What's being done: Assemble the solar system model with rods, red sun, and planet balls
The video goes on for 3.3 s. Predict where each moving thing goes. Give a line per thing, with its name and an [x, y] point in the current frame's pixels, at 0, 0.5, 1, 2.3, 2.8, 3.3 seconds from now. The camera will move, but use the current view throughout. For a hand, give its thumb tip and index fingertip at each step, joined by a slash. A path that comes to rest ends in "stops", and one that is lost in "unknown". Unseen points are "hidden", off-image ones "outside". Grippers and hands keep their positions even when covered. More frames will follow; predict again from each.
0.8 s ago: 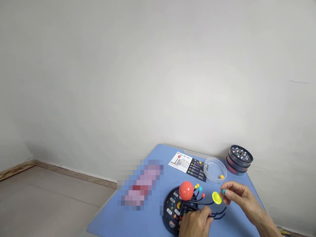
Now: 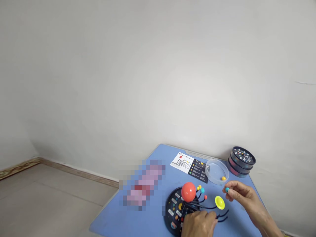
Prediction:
teal planet ball: [227, 190] [225, 190] [226, 191] hidden [214, 172] [214, 172]
right hand: [228, 190]/[225, 190] [227, 192]/[224, 192] [227, 192]/[224, 191] [224, 172]/[218, 171] [221, 175]/[223, 174] [222, 170]/[221, 171]

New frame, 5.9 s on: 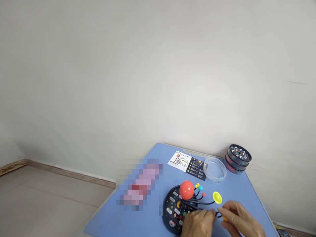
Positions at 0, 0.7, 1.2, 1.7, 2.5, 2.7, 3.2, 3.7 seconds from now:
orange-yellow planet ball: hidden [220, 212] [219, 213] [218, 212] [219, 205] [220, 206] [220, 209] [219, 211]

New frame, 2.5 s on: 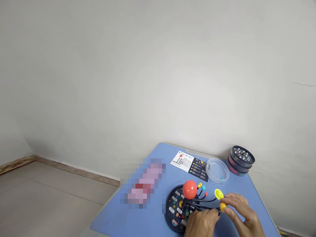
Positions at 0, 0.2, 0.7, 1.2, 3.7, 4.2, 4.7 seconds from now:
left hand: [213, 215]/[215, 223] [214, 215]/[215, 223] [215, 217]/[217, 223] [214, 218]/[217, 222] [217, 222]/[217, 233] [216, 225]/[216, 233] [216, 224]/[219, 228]
right hand: [225, 210]/[220, 200] [225, 210]/[220, 200] [225, 215]/[220, 209] [226, 215]/[219, 209] unknown

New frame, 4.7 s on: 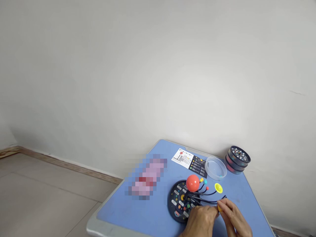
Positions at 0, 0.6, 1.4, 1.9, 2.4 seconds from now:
orange-yellow planet ball: hidden [218, 206] [216, 194] [215, 190] [215, 190]
left hand: [214, 216]/[217, 220] [213, 212]/[215, 220] [211, 197]/[212, 203] [209, 196]/[210, 195] [212, 205]/[215, 206]

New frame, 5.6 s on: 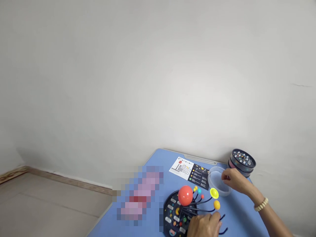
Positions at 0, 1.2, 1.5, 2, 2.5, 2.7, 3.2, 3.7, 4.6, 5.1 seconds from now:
teal planet ball: hidden hidden hidden [228, 183] [233, 204] [233, 203] [233, 202] [227, 212] stops
right hand: [223, 180]/[222, 183] [220, 186]/[223, 188] [216, 185]/[218, 187] [229, 185]/[225, 182] [234, 203]/[230, 198] [234, 201]/[231, 198] [233, 204]/[230, 196] [230, 215]/[225, 209] [227, 218]/[224, 210] [227, 219]/[223, 211]

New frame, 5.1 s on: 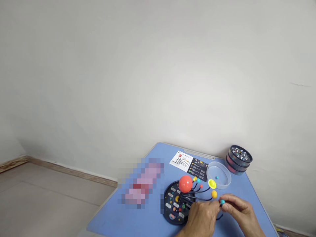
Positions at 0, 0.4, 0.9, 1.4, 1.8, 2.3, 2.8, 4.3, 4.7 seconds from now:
left hand: [216, 209]/[218, 216] [213, 210]/[216, 218] [214, 208]/[214, 219] [213, 209]/[215, 219] [214, 208]/[215, 219] [214, 203]/[215, 217] [210, 208]/[213, 206] [222, 215]/[222, 228] [214, 216]/[221, 218]
right hand: [223, 206]/[220, 200] [222, 208]/[219, 202] [222, 208]/[217, 201] [223, 208]/[217, 202] [222, 207]/[216, 205] [222, 202]/[217, 192] [218, 178]/[215, 178] unknown

